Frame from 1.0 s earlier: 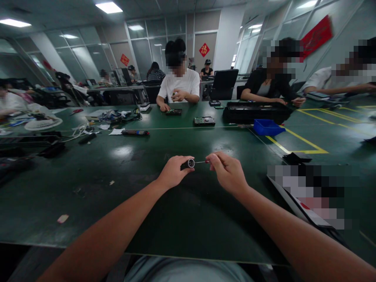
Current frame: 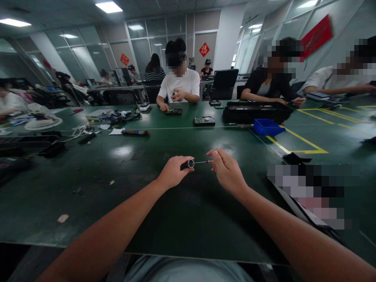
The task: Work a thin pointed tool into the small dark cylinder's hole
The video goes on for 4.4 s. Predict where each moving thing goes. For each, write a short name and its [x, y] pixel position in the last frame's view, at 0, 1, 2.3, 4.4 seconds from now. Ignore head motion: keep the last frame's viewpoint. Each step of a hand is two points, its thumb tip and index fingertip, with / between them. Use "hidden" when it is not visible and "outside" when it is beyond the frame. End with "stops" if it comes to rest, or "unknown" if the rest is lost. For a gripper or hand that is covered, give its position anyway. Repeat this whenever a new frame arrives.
small dark cylinder with silver rim: [187, 164] [188, 165] [182, 158] hidden
left hand: [193, 169]/[194, 159] [194, 170]/[195, 160] [189, 159]/[188, 156] unknown
right hand: [213, 153]/[206, 155] [220, 147]/[216, 153] [217, 149]/[213, 155] [212, 152]/[209, 159]

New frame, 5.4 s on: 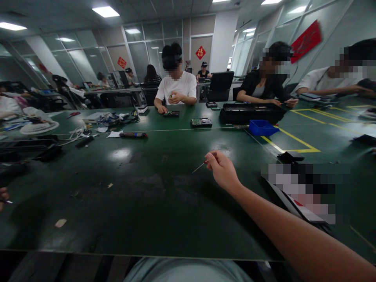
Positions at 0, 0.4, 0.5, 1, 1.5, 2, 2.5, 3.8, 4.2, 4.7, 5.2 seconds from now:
small dark cylinder with silver rim: hidden [66, 165] [90, 158] [175, 160] [183, 167] stops
right hand: [208, 153]/[206, 161] [207, 153]/[206, 161] [208, 153]/[206, 161] [210, 152]/[208, 158] [211, 151]/[209, 159] [209, 154]/[206, 154] [207, 154]/[207, 158] [206, 158]/[201, 157] [212, 150]/[208, 154] [212, 150]/[209, 153] [204, 157]/[210, 164]

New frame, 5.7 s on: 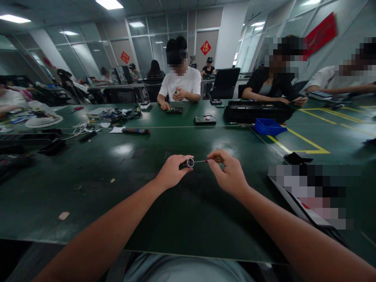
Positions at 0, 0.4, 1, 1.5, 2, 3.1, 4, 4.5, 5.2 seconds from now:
right hand: [209, 160]/[207, 159] [209, 155]/[205, 154] [211, 155]/[208, 152] [217, 146]/[214, 153] [215, 150]/[212, 153] [211, 156]/[205, 154] [217, 147]/[213, 153] [217, 149]/[214, 153] [218, 151]/[214, 152]

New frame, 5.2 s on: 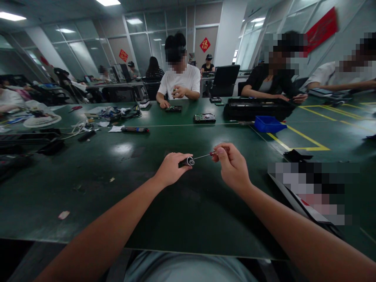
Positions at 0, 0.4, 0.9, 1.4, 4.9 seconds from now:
small dark cylinder with silver rim: [186, 162] [185, 160] [184, 159] [192, 170] hidden
thin red-handled screwdriver: [210, 154] [209, 156] [210, 156] [210, 156] [205, 162]
left hand: [191, 167]/[193, 156] [189, 164]/[191, 155] [192, 160]/[189, 158] [197, 173]/[196, 167] unknown
right hand: [218, 148]/[214, 150] [214, 149]/[212, 153] [214, 149]/[212, 153] [214, 149]/[212, 153] [207, 156]/[205, 161]

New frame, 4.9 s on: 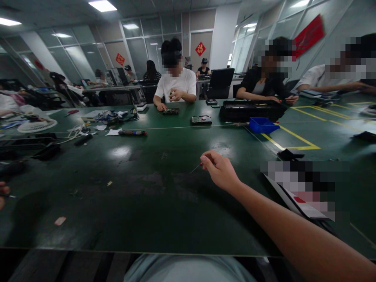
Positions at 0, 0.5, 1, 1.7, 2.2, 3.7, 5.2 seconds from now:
small dark cylinder with silver rim: hidden hidden hidden [170, 159] [188, 170] [185, 163] [186, 165]
thin red-handled screwdriver: [201, 163] [200, 163] [200, 164] [203, 161] [203, 156] [202, 159] [205, 156]
right hand: [202, 157]/[201, 162] [202, 157]/[201, 162] [201, 157]/[201, 162] [205, 154]/[204, 159] [206, 154]/[204, 153] [203, 155]/[210, 163] [212, 146]/[208, 152]

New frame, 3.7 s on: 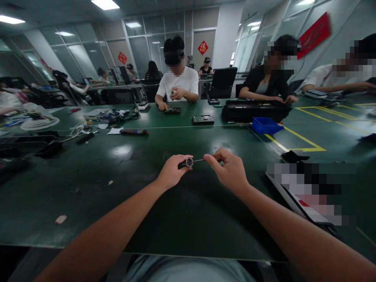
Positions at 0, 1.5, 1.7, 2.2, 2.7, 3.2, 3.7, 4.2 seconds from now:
right hand: [205, 156]/[212, 164] [215, 146]/[211, 152] [216, 146]/[213, 153] [214, 149]/[210, 152] [206, 155]/[209, 160] [208, 153]/[204, 158] [209, 155]/[205, 155] [214, 146]/[212, 154]

